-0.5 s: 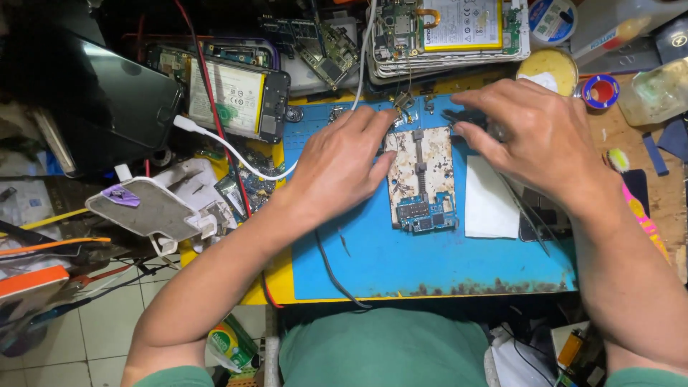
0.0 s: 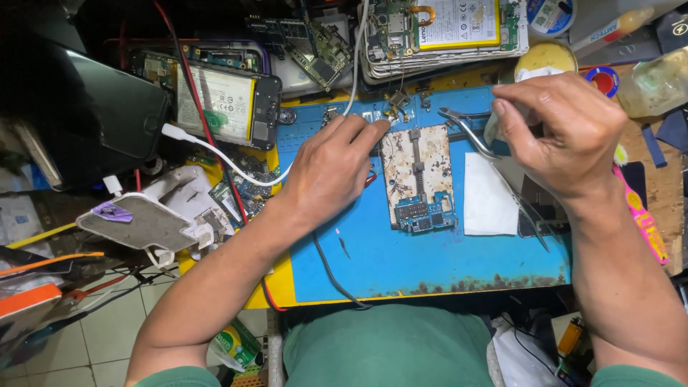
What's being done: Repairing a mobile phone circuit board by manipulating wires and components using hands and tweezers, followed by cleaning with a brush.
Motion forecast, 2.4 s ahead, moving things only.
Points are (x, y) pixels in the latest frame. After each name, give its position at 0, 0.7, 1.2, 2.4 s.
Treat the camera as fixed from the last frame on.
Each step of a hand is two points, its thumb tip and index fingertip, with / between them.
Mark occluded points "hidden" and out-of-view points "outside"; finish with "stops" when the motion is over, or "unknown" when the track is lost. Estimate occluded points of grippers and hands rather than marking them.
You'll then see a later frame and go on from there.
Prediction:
pink and yellow toothbrush: (640, 211) (635, 202) (648, 197) (472, 234)
left hand: (356, 151)/(384, 124) (413, 235)/(398, 195) (412, 231)/(397, 191) (411, 229)/(399, 191)
right hand: (497, 94)/(500, 92) (641, 200)/(656, 175) (657, 233)/(655, 237) (496, 257)/(478, 232)

